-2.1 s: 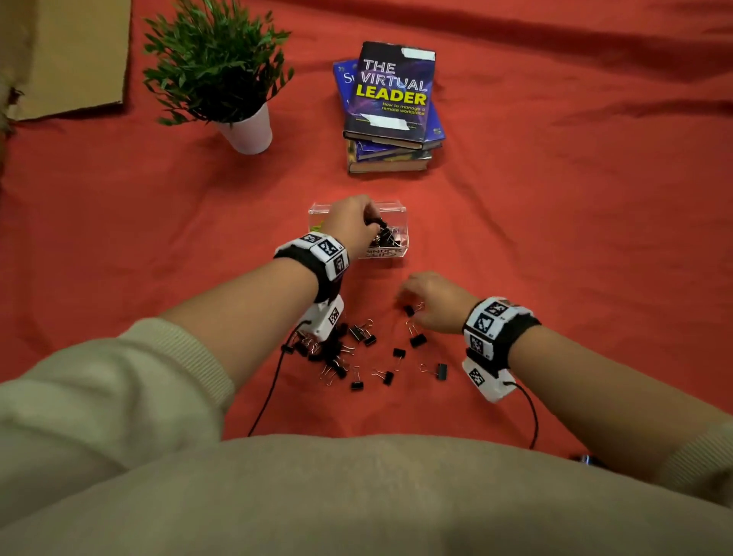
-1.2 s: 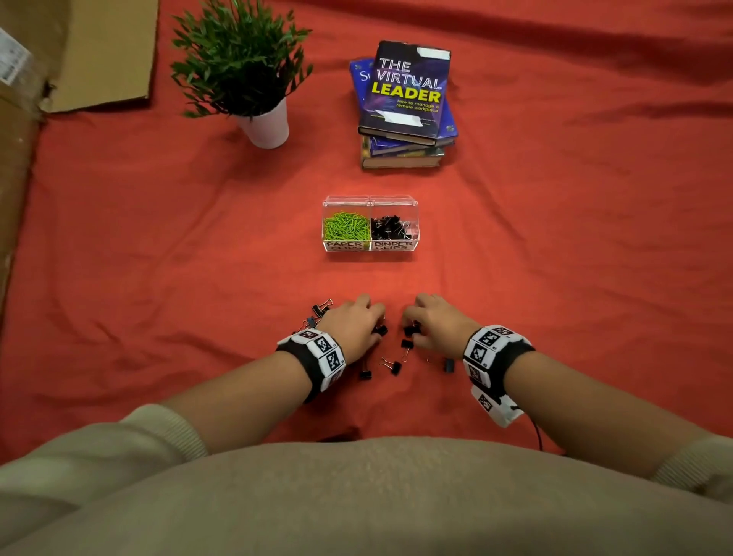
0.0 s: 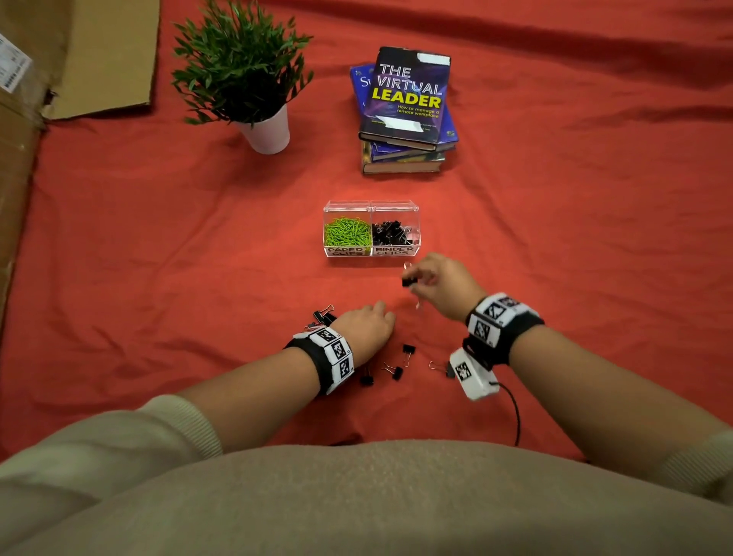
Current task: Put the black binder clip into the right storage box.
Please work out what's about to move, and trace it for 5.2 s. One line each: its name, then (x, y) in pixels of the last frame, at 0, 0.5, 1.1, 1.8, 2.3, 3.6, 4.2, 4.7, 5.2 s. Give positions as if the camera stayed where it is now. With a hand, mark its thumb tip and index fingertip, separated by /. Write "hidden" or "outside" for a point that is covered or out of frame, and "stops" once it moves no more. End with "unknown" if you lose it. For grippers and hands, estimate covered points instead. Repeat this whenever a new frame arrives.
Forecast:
black binder clip: (449, 370) (449, 370) (444, 365) (437, 359) (361, 294) hidden hidden hidden hidden
black binder clip: (396, 373) (396, 373) (396, 373) (374, 341) hidden hidden hidden hidden hidden
left hand: (379, 324)/(382, 318) (375, 305)/(375, 301) (396, 301)/(398, 290) (375, 346)/(375, 336) (336, 317)/(324, 310) (341, 296)/(340, 294) (404, 234)/(402, 226) (317, 300)/(322, 294) (315, 349)/(309, 324)
right hand: (413, 287)/(402, 278) (411, 237)/(400, 231) (423, 354)/(415, 346) (438, 367)/(433, 363) (351, 306)/(349, 302) (373, 341)/(360, 333) (424, 247)/(422, 243) (367, 267)/(363, 264) (357, 352)/(338, 344)

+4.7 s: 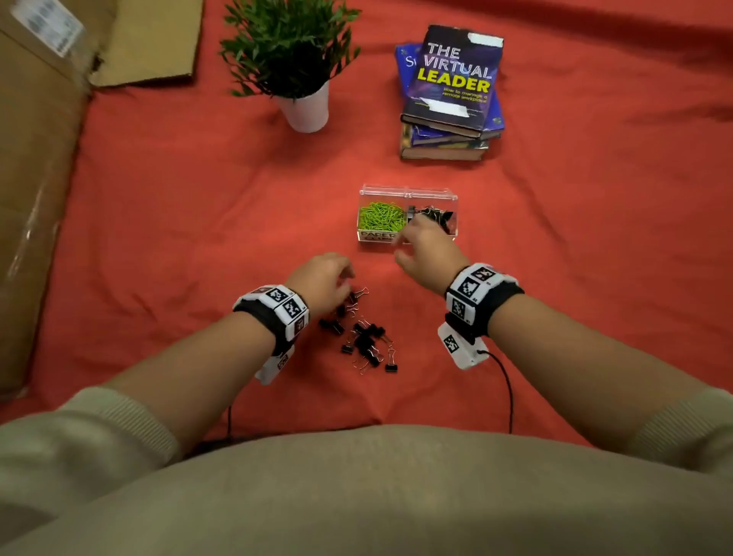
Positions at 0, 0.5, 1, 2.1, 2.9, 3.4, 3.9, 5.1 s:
black binder clip: (347, 349) (347, 349) (347, 349) (347, 349) (347, 349) (347, 349) (347, 349) (358, 327)
black binder clip: (353, 297) (353, 297) (354, 299) (363, 294) (365, 295) (407, 213) hidden hidden
black binder clip: hidden hidden (403, 347) (403, 347) (438, 240) hidden hidden hidden
black binder clip: hidden hidden (373, 357) (373, 357) (373, 357) (373, 357) (376, 357) (451, 197)
left hand: (347, 283)/(351, 278) (340, 332)/(336, 307) (347, 328)/(348, 308) (364, 301)/(356, 294) (367, 302)/(365, 291) (412, 221)/(410, 213) (408, 248)/(408, 227) (353, 337)/(356, 323)
right hand: (400, 253)/(396, 251) (383, 339)/(363, 329) (401, 320)/(397, 316) (400, 335)/(393, 327) (432, 246)/(428, 242) (452, 212)/(445, 210) (388, 368)/(372, 346) (429, 205)/(437, 190)

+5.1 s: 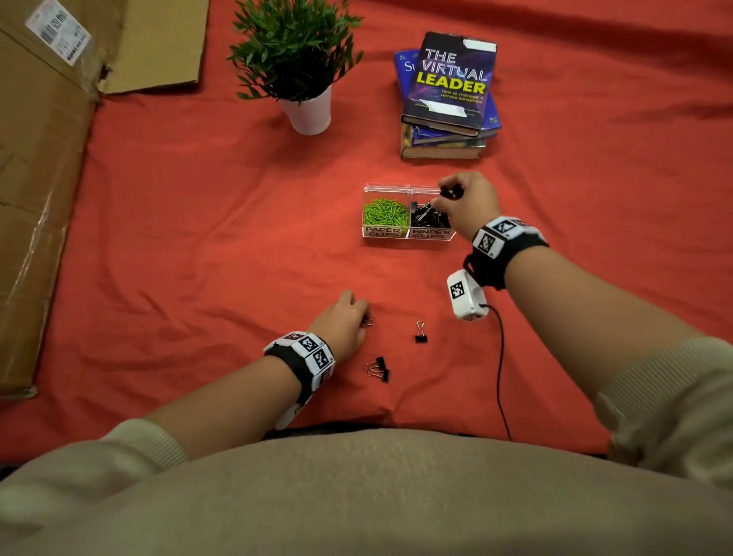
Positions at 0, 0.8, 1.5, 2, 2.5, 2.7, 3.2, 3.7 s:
black binder clip: (365, 320) (370, 312) (369, 307) (363, 307) (378, 288) (416, 219) hidden hidden
black binder clip: (385, 375) (385, 375) (385, 375) (384, 370) (436, 275) (460, 213) (451, 207) hidden
left hand: (361, 329)/(363, 316) (362, 318)/(367, 308) (358, 307)/(360, 302) (356, 302)/(358, 301) (371, 280)/(378, 283) (413, 226)/(417, 225) (427, 205)/(424, 200) (431, 208)/(427, 197)
right hand: (432, 199)/(440, 185) (413, 340)/(413, 330) (383, 380)/(377, 349) (394, 375)/(380, 367) (433, 287)/(434, 279) (452, 227)/(454, 218) (450, 212)/(448, 205) (456, 205)/(443, 202)

